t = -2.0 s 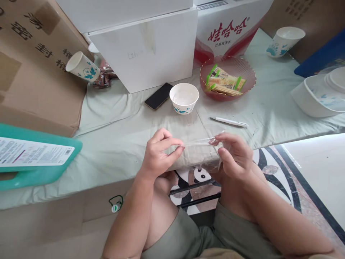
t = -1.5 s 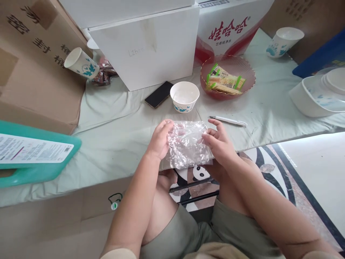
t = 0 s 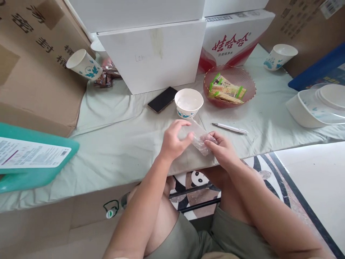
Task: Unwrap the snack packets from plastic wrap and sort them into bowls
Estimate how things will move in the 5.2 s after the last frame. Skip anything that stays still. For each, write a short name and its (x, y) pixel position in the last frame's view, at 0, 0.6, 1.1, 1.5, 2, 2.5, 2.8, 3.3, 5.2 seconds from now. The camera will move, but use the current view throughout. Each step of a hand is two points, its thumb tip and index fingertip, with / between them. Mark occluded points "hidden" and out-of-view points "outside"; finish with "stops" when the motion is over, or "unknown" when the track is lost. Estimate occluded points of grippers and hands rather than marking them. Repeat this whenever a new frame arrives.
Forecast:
clear plastic wrap: (198, 138) (203, 117) hidden hidden hidden hidden hidden hidden hidden
bundle of red snack sticks: (112, 73) (112, 73) (112, 73) (112, 73) (110, 80) (109, 86) (109, 107) (113, 127) (129, 116)
clear plastic wrap: hidden hidden hidden hidden hidden hidden hidden (112, 126) (127, 117)
pink wrapped snack packet: (108, 64) (108, 64) (108, 64) (108, 64) (108, 64) (104, 72) (105, 92) (116, 108) (116, 108)
orange-red wrapped snack packet: (103, 82) (103, 82) (103, 82) (103, 82) (103, 82) (100, 97) (91, 115) stops
white paper cup with blue print: (85, 65) (85, 65) (85, 65) (85, 65) (85, 65) (83, 79) (79, 96) (63, 98) hidden
left hand: (192, 134)/(192, 127) (187, 128)/(188, 123) (152, 110)/(153, 113) (117, 110)/(121, 115) (118, 116)/(119, 120) (103, 117)/(105, 122) (88, 127)/(91, 130) (99, 126)/(93, 122) (152, 116)/(143, 111)
right hand: (203, 140)/(207, 142) (205, 121)/(210, 123) unknown

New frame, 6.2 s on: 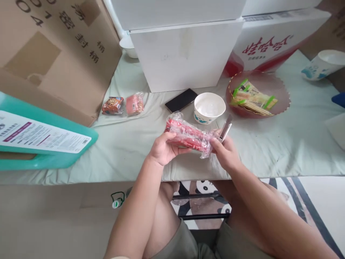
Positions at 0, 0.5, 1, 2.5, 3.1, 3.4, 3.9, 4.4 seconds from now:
bundle of red snack sticks: (188, 135) (204, 143) (202, 136) (196, 131) (186, 126) (191, 126) (187, 124) (181, 124)
clear plastic wrap: (188, 135) (204, 143) (203, 136) (197, 129) (186, 125) (191, 124) (188, 122) (181, 123)
white utility knife: (244, 139) (237, 138) (234, 139) (229, 124) (210, 139) (218, 135) (210, 134) (199, 139)
left hand: (179, 134)/(184, 131) (195, 134)/(197, 124) (212, 154)/(207, 128) (200, 144)/(203, 139) (189, 136)/(190, 131) (193, 145)/(194, 132) (190, 141)/(190, 136) (186, 140)/(183, 122)

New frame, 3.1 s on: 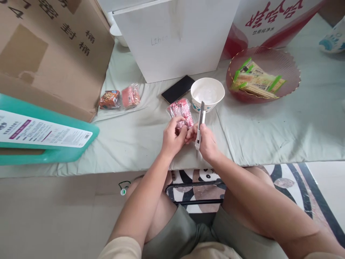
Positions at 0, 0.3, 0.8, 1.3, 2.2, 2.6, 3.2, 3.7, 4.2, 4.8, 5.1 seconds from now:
bundle of red snack sticks: (181, 117) (186, 116) (183, 114) (177, 115) (151, 110) (188, 128) (188, 130) (189, 129) (189, 130) (182, 141) (181, 139)
clear plastic wrap: (181, 115) (186, 114) (183, 112) (176, 114) (151, 108) (188, 128) (186, 129) (178, 127) (189, 131) (182, 148) (171, 149)
white utility knife: (200, 128) (204, 123) (195, 123) (189, 129) (191, 130) (206, 122) (213, 125) stops
left hand: (184, 127)/(186, 121) (190, 135)/(190, 122) (186, 131)/(186, 126) (182, 131)/(179, 112) (161, 115)/(143, 100) (180, 125)/(173, 116) (167, 123)/(162, 121) (148, 114)/(147, 112) (168, 135)/(168, 138) (161, 142)/(157, 135) (158, 140)/(152, 131)
right hand: (202, 122)/(194, 135) (208, 115)/(199, 129) (195, 122)/(194, 134) (186, 128)/(187, 138) (191, 132)/(195, 139) (211, 125)/(207, 118) (213, 128)/(206, 128) (212, 130)/(210, 132) (218, 139)/(213, 141) (213, 136)/(212, 126) (185, 155)/(180, 155)

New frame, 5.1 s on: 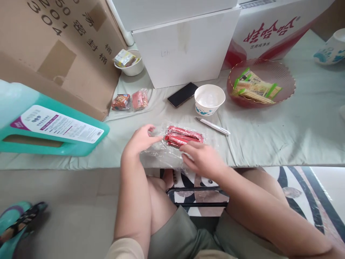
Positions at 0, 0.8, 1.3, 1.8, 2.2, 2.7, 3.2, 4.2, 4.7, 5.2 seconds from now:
bundle of red snack sticks: (184, 138) (185, 130) (189, 136) (285, 60) (259, 86) stops
clear plastic wrap: (175, 147) (179, 148) (172, 138) (188, 132) (189, 135) (178, 147) (181, 145) (199, 143) (197, 151) (194, 153)
left hand: (163, 138)/(157, 130) (157, 125)/(155, 125) (161, 120)/(167, 121) (158, 121)/(155, 123) (162, 118)/(160, 120) (158, 130)/(155, 122) (157, 114)/(159, 117) (180, 177)/(191, 165) (165, 166)/(174, 159) (170, 164)/(174, 158)
right hand: (188, 151)/(183, 152) (185, 142)/(185, 123) (185, 138)/(188, 129) (257, 84)/(274, 57) (238, 107)/(238, 99) (188, 159)/(187, 152) (198, 152)/(194, 153) (231, 171)/(215, 161) (233, 165)/(228, 160) (214, 166)/(208, 167)

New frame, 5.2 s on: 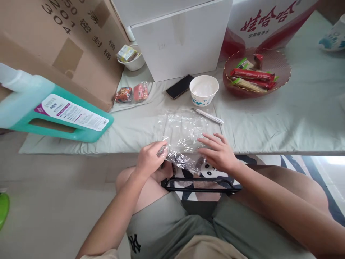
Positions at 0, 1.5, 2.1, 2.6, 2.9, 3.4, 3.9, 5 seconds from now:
clear plastic wrap: (186, 139) (190, 121) (188, 120) (181, 124) (178, 126) (177, 132) (175, 128) (173, 117)
left hand: (164, 148)/(168, 144) (164, 111)/(161, 103) (160, 121)/(162, 118) (157, 120)/(160, 117) (157, 118)/(161, 116) (172, 128)/(182, 125) (166, 127)/(175, 122) (169, 125)/(173, 122)
right hand: (204, 151)/(198, 152) (217, 116)/(217, 114) (217, 109)/(220, 110) (181, 141)/(178, 129) (183, 140)/(181, 129) (196, 156)/(185, 148) (188, 136)/(186, 139) (178, 131)/(172, 121)

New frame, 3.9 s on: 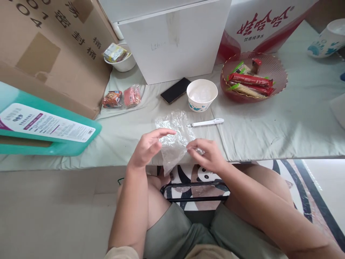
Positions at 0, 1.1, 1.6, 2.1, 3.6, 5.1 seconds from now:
clear plastic wrap: (174, 140) (170, 125) (176, 125) (177, 132) (183, 146) hidden
left hand: (165, 142)/(174, 133) (166, 135)/(170, 130) (171, 143)/(174, 136) (166, 134)/(165, 126) (168, 128)/(180, 130) (156, 109)/(157, 113)
right hand: (189, 149)/(186, 151) (176, 141)/(169, 130) (185, 132)/(183, 133) (189, 129)/(189, 120) (185, 136)/(184, 139) (190, 90)/(198, 93)

